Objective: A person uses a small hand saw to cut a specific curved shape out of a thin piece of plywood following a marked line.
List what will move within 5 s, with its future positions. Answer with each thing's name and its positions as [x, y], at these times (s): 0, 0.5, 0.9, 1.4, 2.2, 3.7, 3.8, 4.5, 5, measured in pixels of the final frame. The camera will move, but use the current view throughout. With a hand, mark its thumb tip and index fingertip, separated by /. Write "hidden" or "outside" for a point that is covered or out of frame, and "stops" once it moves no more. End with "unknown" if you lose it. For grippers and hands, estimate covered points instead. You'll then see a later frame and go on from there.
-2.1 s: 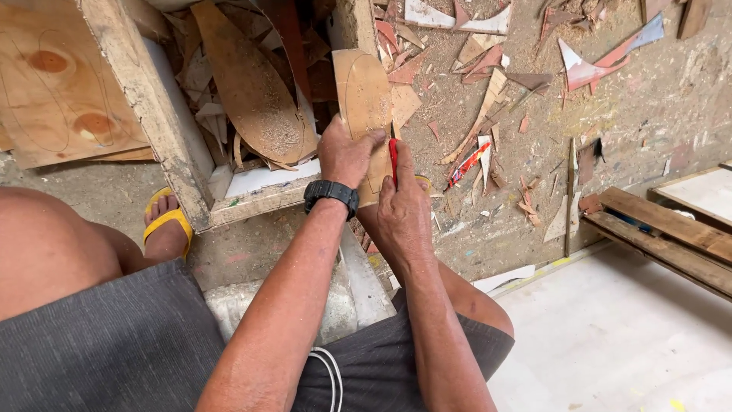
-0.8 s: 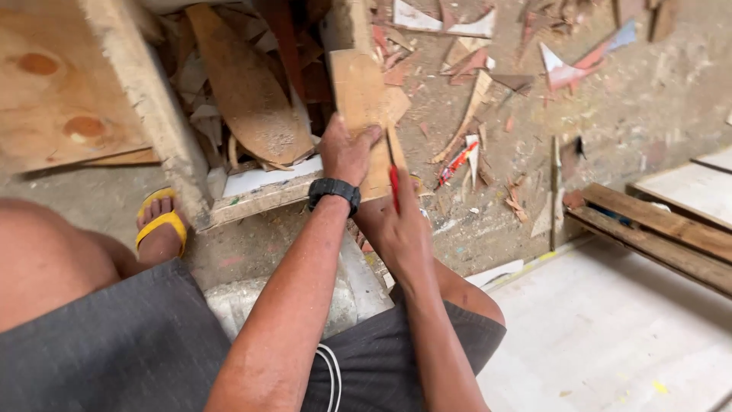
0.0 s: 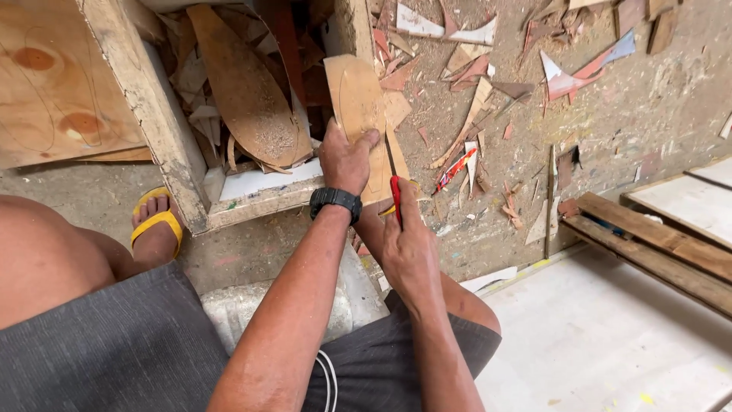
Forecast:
small red-handled hand saw: [395, 181] [406, 212] [393, 156] [393, 170] [388, 158] [405, 225] [403, 228] [391, 171] [396, 192]
left hand: [377, 132]/[359, 127] [374, 130]/[357, 124] [379, 128]/[360, 120] [378, 127]/[360, 120] [381, 151]/[356, 133] [373, 151]/[353, 136] [374, 152]/[354, 137] [379, 146]/[357, 132] [376, 145]/[357, 129]
right hand: [392, 212]/[401, 169] [408, 262]/[419, 220] [387, 189]/[397, 154] [388, 205]/[397, 163] [387, 186]/[396, 149] [407, 270]/[415, 227] [403, 268]/[410, 227] [387, 202]/[396, 164] [393, 226]/[401, 186]

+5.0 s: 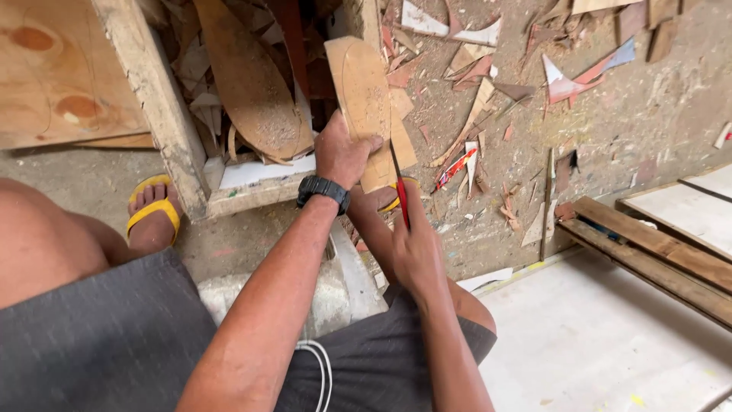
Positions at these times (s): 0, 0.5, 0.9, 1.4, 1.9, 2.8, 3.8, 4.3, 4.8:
small red-handled hand saw: [400, 183] [406, 205] [393, 157] [395, 148] [398, 164] [403, 187] [408, 213] [391, 165] [409, 212]
thin plywood piece with marked outline: [366, 112] [365, 110] [367, 109] [371, 100] [368, 101] [369, 97] [364, 94] [363, 96] [362, 88]
right hand: [397, 217]/[406, 177] [408, 249]/[414, 206] [391, 188]/[397, 148] [387, 179]/[397, 139] [398, 194]/[403, 154] [403, 227]/[410, 187] [410, 262]/[418, 219] [394, 199]/[397, 157] [410, 256]/[415, 214]

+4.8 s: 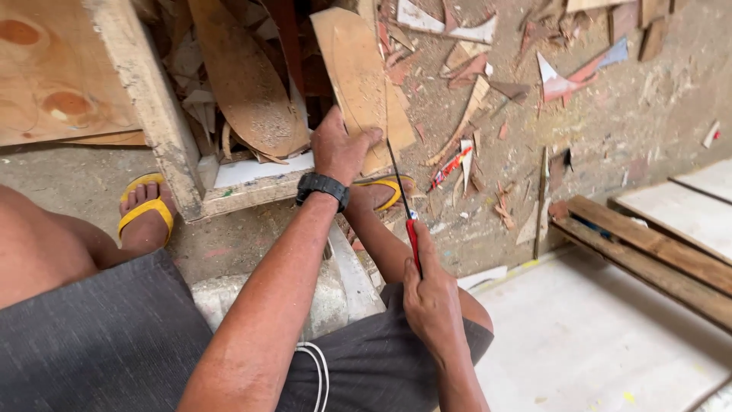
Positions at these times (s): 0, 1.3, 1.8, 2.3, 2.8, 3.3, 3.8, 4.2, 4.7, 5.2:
small red-handled hand saw: [408, 214] [389, 164] [407, 213] [391, 167] [396, 181] [398, 178] [402, 189] [396, 170] [405, 200] [390, 170]
right hand: [410, 258]/[414, 216] [389, 199]/[395, 160] [411, 255]/[417, 213] [391, 198]/[397, 158] [398, 220]/[406, 182] [393, 214]/[399, 175] [405, 230]/[410, 189] [393, 210]/[399, 172] [406, 246]/[414, 205] [392, 197]/[398, 162]

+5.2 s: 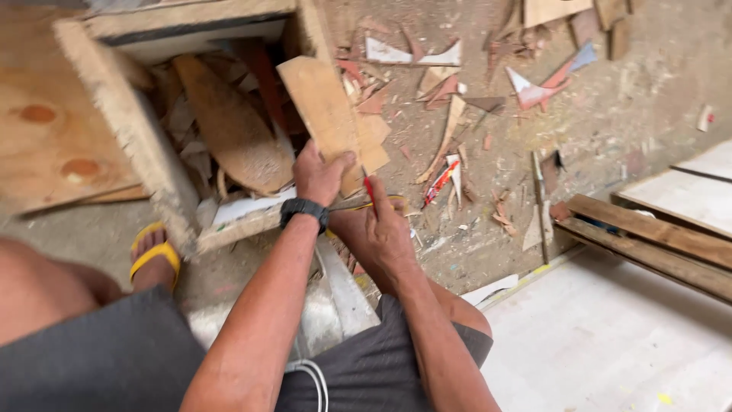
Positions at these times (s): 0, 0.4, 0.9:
small red-handled hand saw: [368, 183] [372, 182] [382, 203]
right hand: [373, 208]/[375, 175] [372, 216]/[378, 180] [383, 234]/[384, 200]

